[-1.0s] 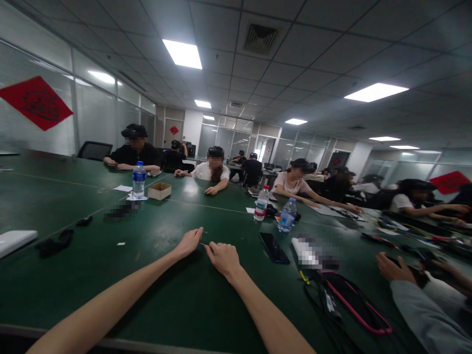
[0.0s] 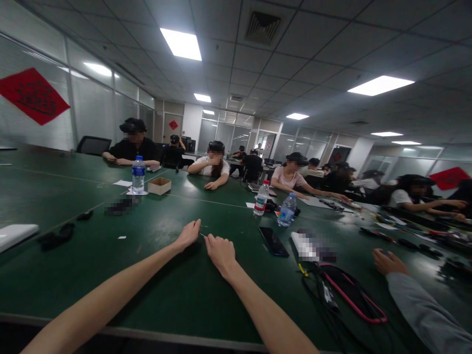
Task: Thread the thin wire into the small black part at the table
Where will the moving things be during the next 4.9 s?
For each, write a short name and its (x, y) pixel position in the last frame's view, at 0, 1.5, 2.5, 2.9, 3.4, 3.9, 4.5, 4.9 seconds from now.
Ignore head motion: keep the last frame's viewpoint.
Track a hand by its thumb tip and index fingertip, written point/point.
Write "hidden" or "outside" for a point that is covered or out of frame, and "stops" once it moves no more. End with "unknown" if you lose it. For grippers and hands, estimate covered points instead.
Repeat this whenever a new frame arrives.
thin metal wire tool: (203, 235) (204, 236) (217, 228) (210, 230) (214, 223) stops
right hand: (207, 237)/(211, 240) (208, 239)/(211, 243) (219, 230)/(221, 235) (214, 232)/(217, 237) (217, 233)/(217, 230) stops

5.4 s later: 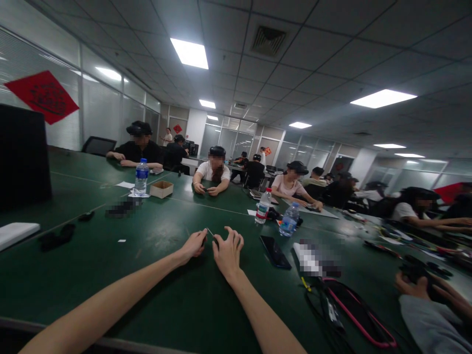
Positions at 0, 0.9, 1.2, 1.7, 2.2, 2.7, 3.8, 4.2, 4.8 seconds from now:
left hand: (207, 227)/(207, 239) (207, 227)/(207, 238) (207, 227)/(207, 238) (208, 227)/(207, 238) (208, 229)/(207, 241) (208, 229)/(207, 241) (207, 235)/(209, 241) stops

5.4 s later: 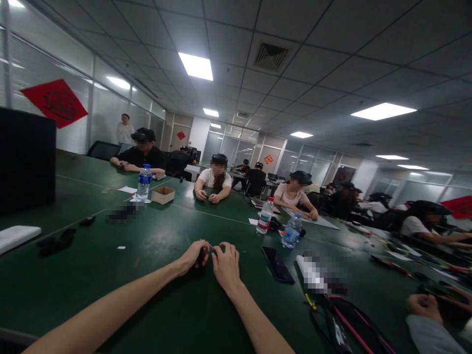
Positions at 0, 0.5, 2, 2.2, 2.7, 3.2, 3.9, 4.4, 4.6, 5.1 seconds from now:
small black part: (201, 256) (204, 255) (207, 254) (209, 250) (207, 253) (206, 254) (203, 251) (201, 246) stops
left hand: (206, 244)/(209, 252) (207, 251)/(210, 248) (211, 244)/(212, 246) (214, 243)/(212, 250) (212, 245)/(211, 252) (211, 242)/(210, 253) (207, 237)/(207, 250) (203, 234)/(202, 250) (201, 233)/(203, 246) (201, 233)/(204, 244)

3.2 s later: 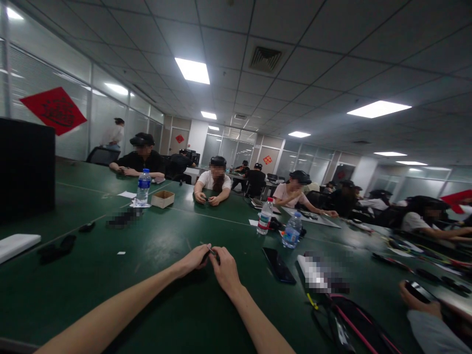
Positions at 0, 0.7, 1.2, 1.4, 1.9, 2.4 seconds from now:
small black part: (206, 256) (203, 253) (201, 248) (199, 248) (199, 250) (199, 252)
left hand: (210, 243)/(211, 255) (207, 239)/(207, 252) (203, 236)/(203, 252) (201, 235)/(203, 248) (201, 235)/(204, 246) (204, 238)/(204, 243)

